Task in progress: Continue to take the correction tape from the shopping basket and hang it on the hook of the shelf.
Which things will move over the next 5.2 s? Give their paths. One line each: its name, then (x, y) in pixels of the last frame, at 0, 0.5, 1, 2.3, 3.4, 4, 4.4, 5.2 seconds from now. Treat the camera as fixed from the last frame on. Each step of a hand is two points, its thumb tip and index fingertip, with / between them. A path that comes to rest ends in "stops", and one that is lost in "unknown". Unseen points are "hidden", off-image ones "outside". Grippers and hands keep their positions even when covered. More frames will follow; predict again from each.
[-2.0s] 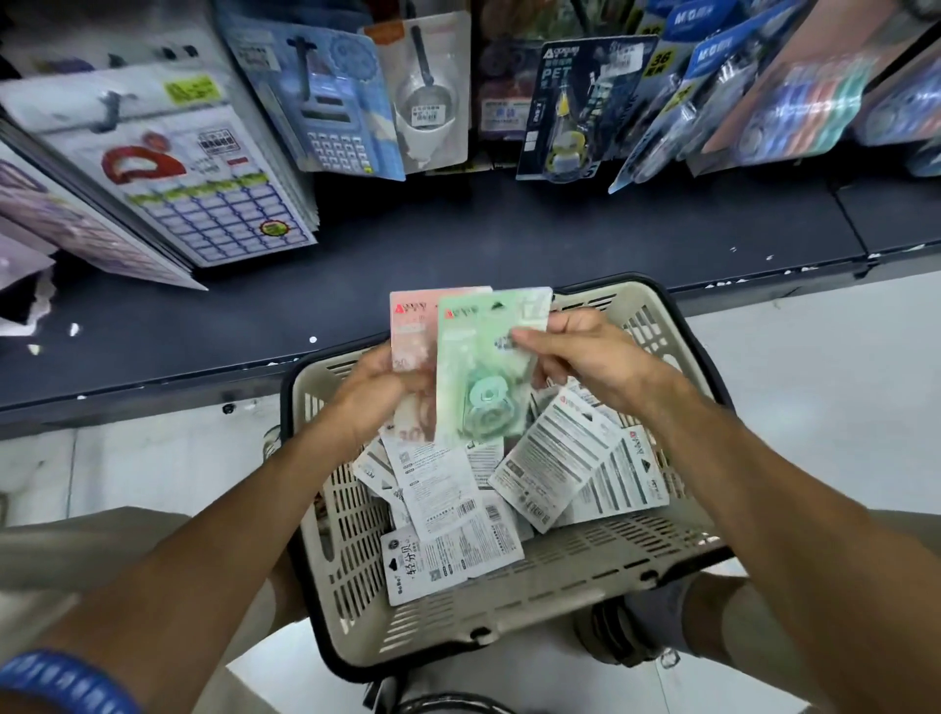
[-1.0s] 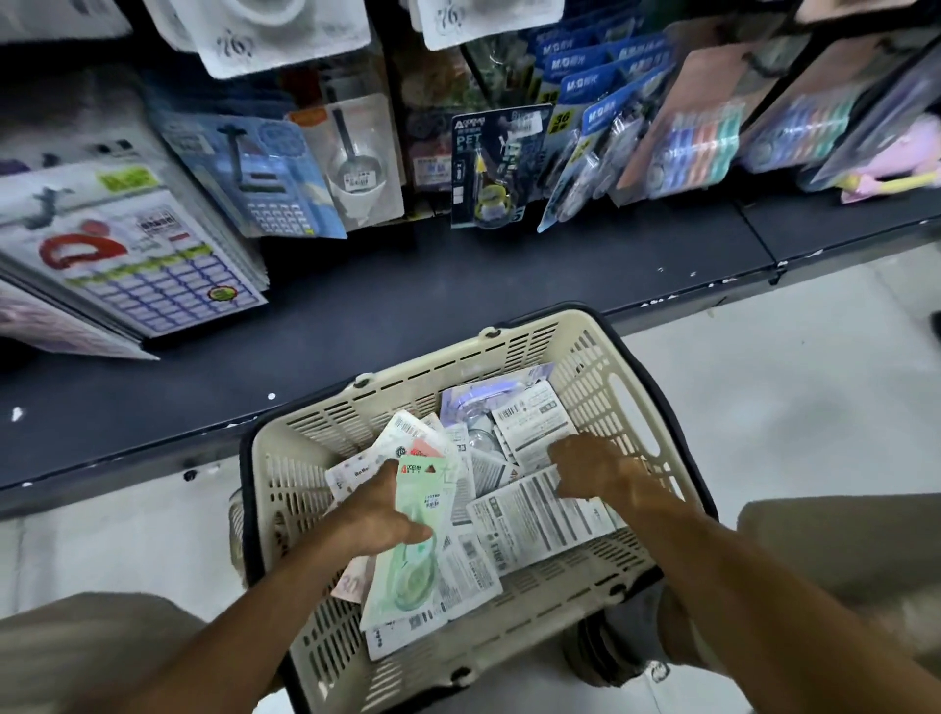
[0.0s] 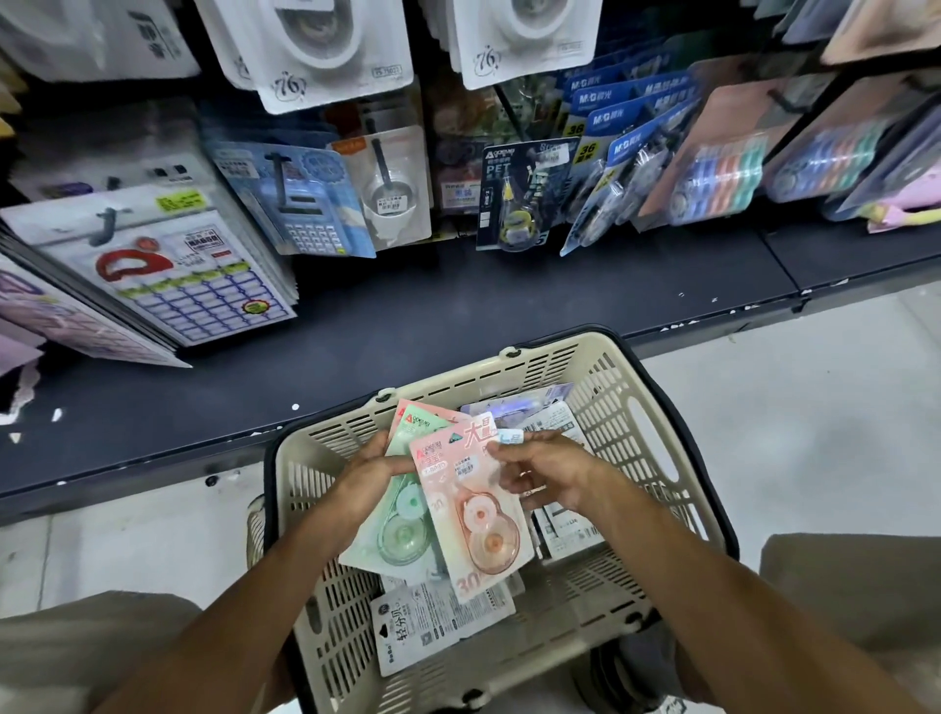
green correction tape pack: (400, 498) (396, 516) hidden hidden hidden hidden hidden (516, 27)
pink correction tape pack: (435, 411) hidden hidden hidden hidden hidden hidden outside
pink correction tape pack: (472, 506) (480, 497) (440, 503) (693, 191) hidden outside hidden hidden
light blue correction tape pack: (509, 437) (438, 538) (383, 564) (484, 389) (503, 108) outside outside outside
purple correction tape pack: (515, 406) (515, 406) (510, 409) (766, 74) hidden hidden hidden hidden
left hand: (418, 472)/(420, 443) (430, 429)/(456, 444) (448, 507)/(434, 471) (653, 220)/(580, 131) outside outside outside outside
right hand: (486, 452)/(500, 465) (477, 446)/(490, 461) (509, 419)/(529, 391) (655, 89)/(639, 59) outside outside (643, 3)/outside outside

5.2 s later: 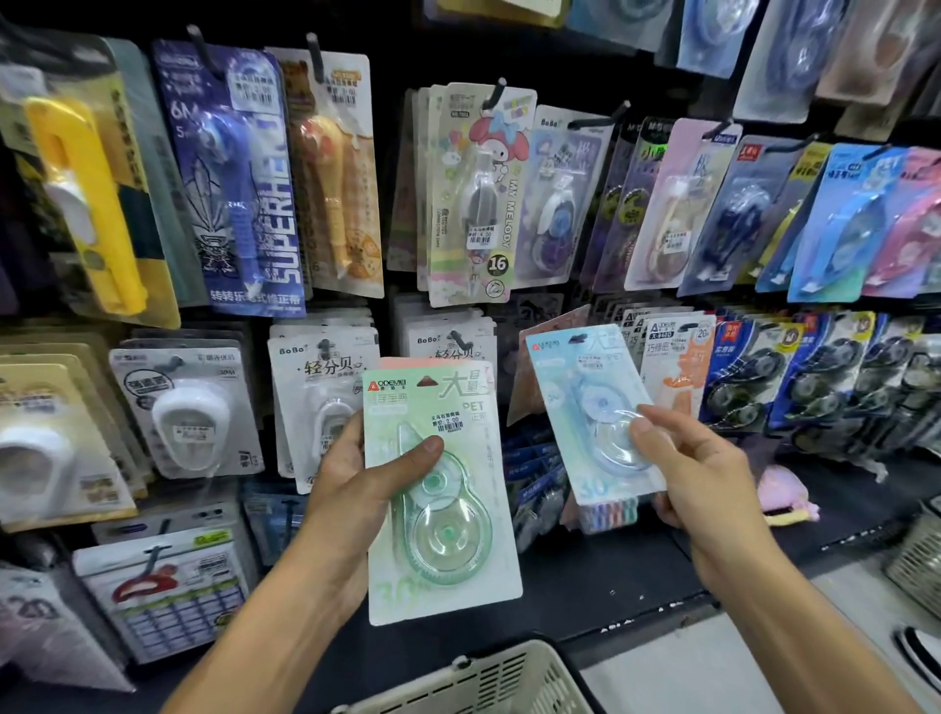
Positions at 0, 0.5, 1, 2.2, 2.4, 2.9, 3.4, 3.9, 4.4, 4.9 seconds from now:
green correction tape pack: (438, 493) (514, 434) (603, 416) (511, 324) stops
pink correction tape pack: (419, 364) (426, 471) (423, 459) (550, 374) stops
light blue correction tape pack: (597, 415) (564, 319) (564, 319) hidden hidden hidden hidden hidden hidden hidden
left hand: (438, 457)/(421, 407) (443, 455)/(425, 403) (419, 442)/(410, 401) (422, 506)/(426, 475) outside outside outside outside outside outside
right hand: (629, 426)/(638, 405) (534, 460)/(548, 441) (640, 415)/(641, 404) (569, 528)/(578, 500) outside outside outside outside outside outside

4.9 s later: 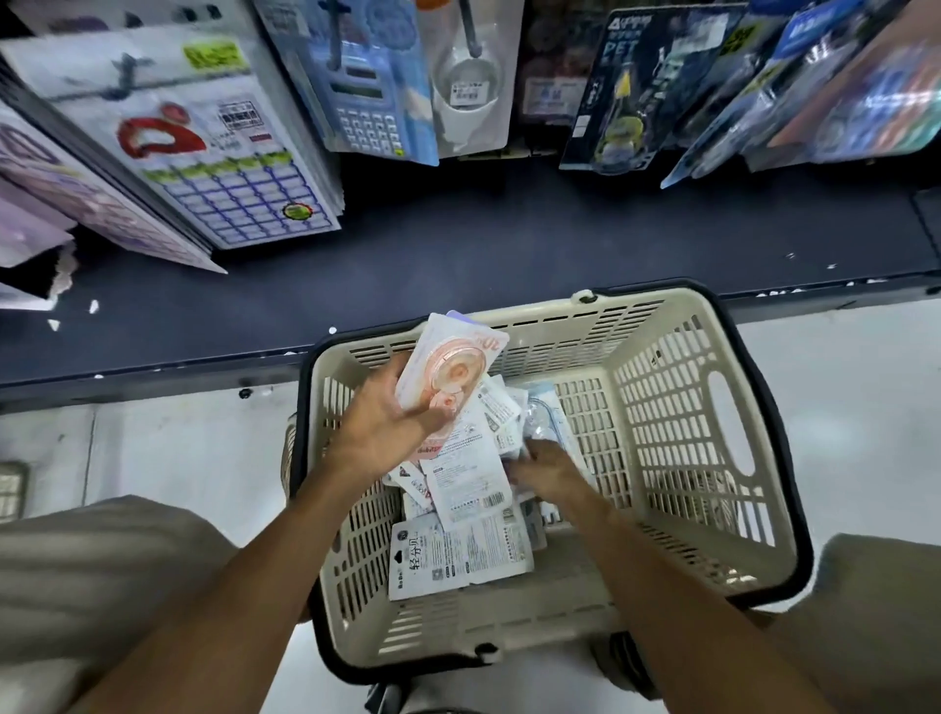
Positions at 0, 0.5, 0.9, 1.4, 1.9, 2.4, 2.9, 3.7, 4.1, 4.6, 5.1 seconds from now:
pink correction tape pack: (448, 380) (478, 368) (636, 48) (595, 439) (760, 307) hidden hidden hidden hidden hidden hidden
purple correction tape pack: (507, 420) (618, 427) (847, 335) (794, 226) hidden hidden hidden hidden hidden hidden hidden
purple correction tape pack: (459, 317) (497, 298) hidden hidden hidden hidden hidden hidden hidden hidden hidden
left hand: (452, 418)/(437, 372) (492, 393)/(488, 339) (605, 279)/(678, 260) (716, 209)/(707, 183) unknown
right hand: (492, 467)/(503, 466) (641, 404)/(620, 388) outside/(843, 190) outside unknown

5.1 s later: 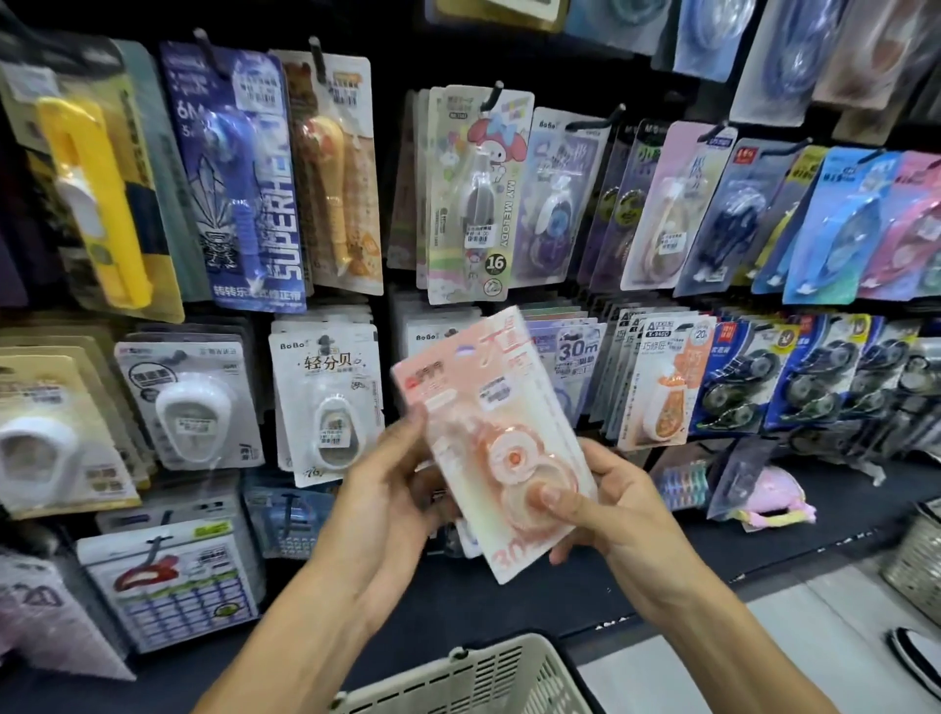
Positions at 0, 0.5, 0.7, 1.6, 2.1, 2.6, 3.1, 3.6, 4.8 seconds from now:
pink correction tape pack: (496, 442) (594, 416) (607, 422) (564, 379) (564, 379) hidden hidden hidden hidden
purple correction tape pack: (415, 388) (406, 422) (412, 420) (528, 466) (574, 399) (523, 352) stops
grey-blue correction tape pack: hidden hidden hidden hidden hidden hidden hidden outside (506, 682)
left hand: (423, 416)/(438, 412) (384, 406)/(379, 391) (387, 406)/(380, 380) (480, 470)/(468, 412) (437, 442)/(432, 368) (411, 470)/(422, 428) outside outside (344, 677)/(434, 605)
right hand: (530, 494)/(527, 453) (605, 440)/(606, 426) (625, 443)/(649, 416) (545, 480)/(558, 461) (589, 428)/(586, 438) (533, 408)/(549, 421) outside outside outside

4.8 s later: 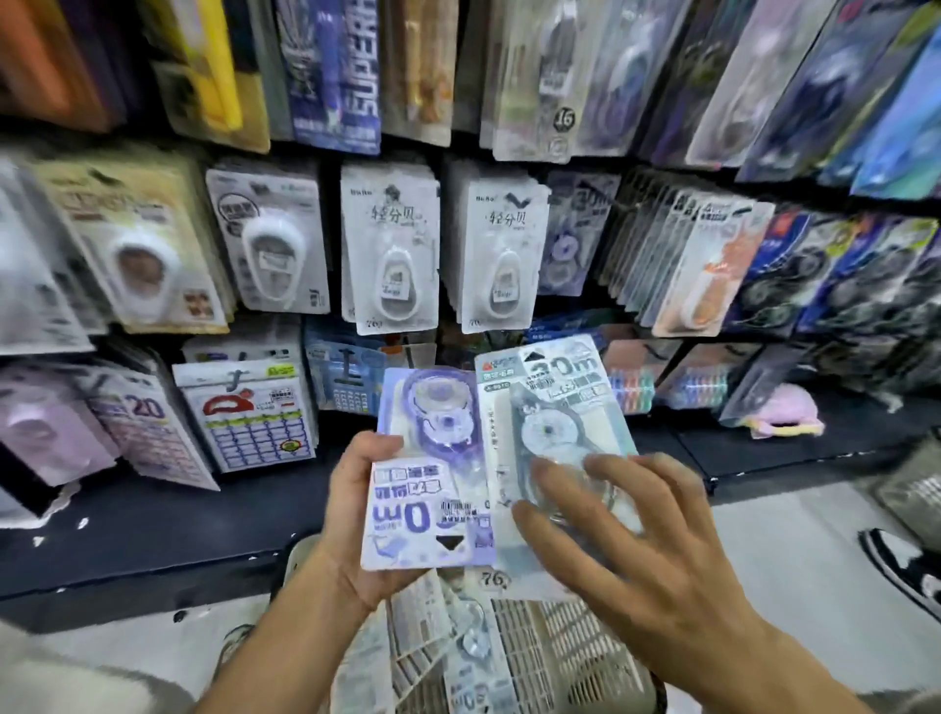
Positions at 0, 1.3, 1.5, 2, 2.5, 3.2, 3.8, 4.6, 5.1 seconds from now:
grey-blue correction tape pack: (559, 449) (472, 349) (519, 334) (638, 263) (626, 245) (611, 184) (611, 184) hidden hidden
purple correction tape pack: (429, 468) (348, 340) (389, 352) (391, 276) (446, 305) (443, 265) (485, 351) (657, 253) (650, 294)
pink correction tape pack: hidden (533, 248) (526, 234) (507, 198) (577, 244) (693, 263) (607, 198) stops
white correction tape pack: (507, 581) (440, 473) (463, 468) (425, 368) (427, 396) (427, 366) (393, 409) (424, 311) (445, 304)
left hand: (425, 441)/(484, 425) (467, 421)/(485, 383) (479, 414)/(485, 372) (463, 313)/(452, 269) (490, 357)/(490, 300) (476, 315)/(454, 265) (467, 377)/(482, 327) (464, 289)/(452, 259) (425, 273)/(446, 249)
right hand: (559, 514)/(536, 496) (489, 402)/(540, 311) (531, 378)/(563, 319) (648, 274)/(643, 276) (645, 267)/(652, 275) (697, 300)/(683, 303) (608, 310)/(651, 224) (673, 286)/(667, 275) (679, 293)/(694, 270)

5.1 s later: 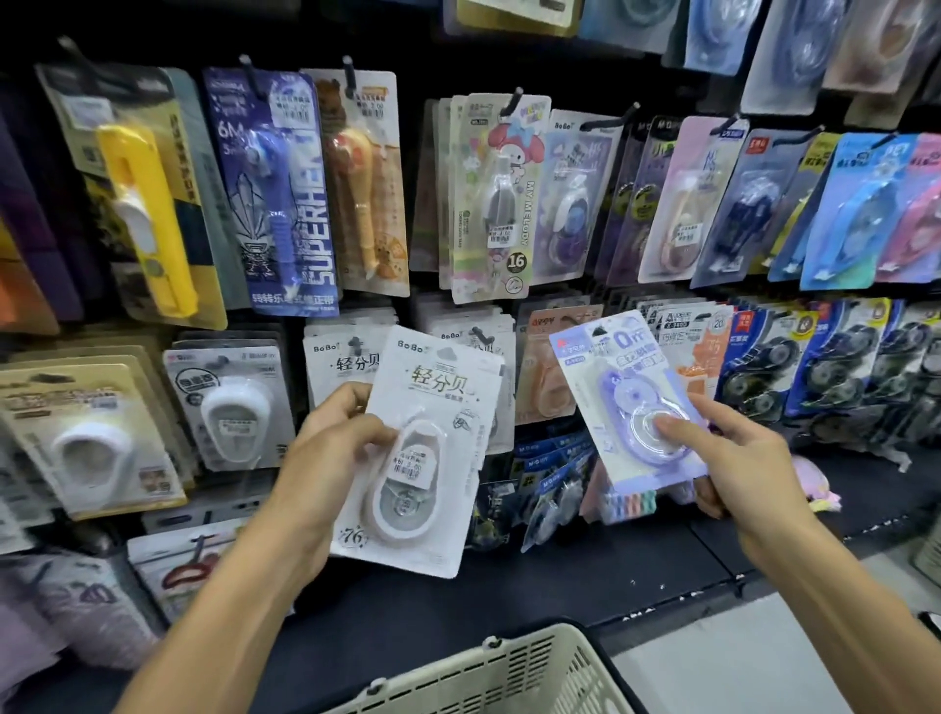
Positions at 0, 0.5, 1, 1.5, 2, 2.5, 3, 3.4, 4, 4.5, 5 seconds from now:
purple correction tape pack: (629, 402) (553, 369) (553, 369) (553, 369) (553, 369) (553, 369) (553, 369) hidden hidden hidden hidden
white correction tape pack: (418, 452) (539, 404) (610, 398) (611, 395) (413, 417) (371, 403) (373, 435) (373, 435) (373, 435) hidden hidden
left hand: (390, 434)/(408, 414) (469, 421)/(474, 391) (457, 474)/(444, 405) (420, 460)/(412, 393) (262, 421)/(279, 357) (272, 469)/(290, 447) outside outside outside outside outside
right hand: (656, 418)/(667, 392) (568, 434)/(571, 406) (639, 409)/(640, 400) (639, 417)/(643, 393) (431, 451)/(426, 424) (393, 481)/(403, 435) outside outside outside outside outside

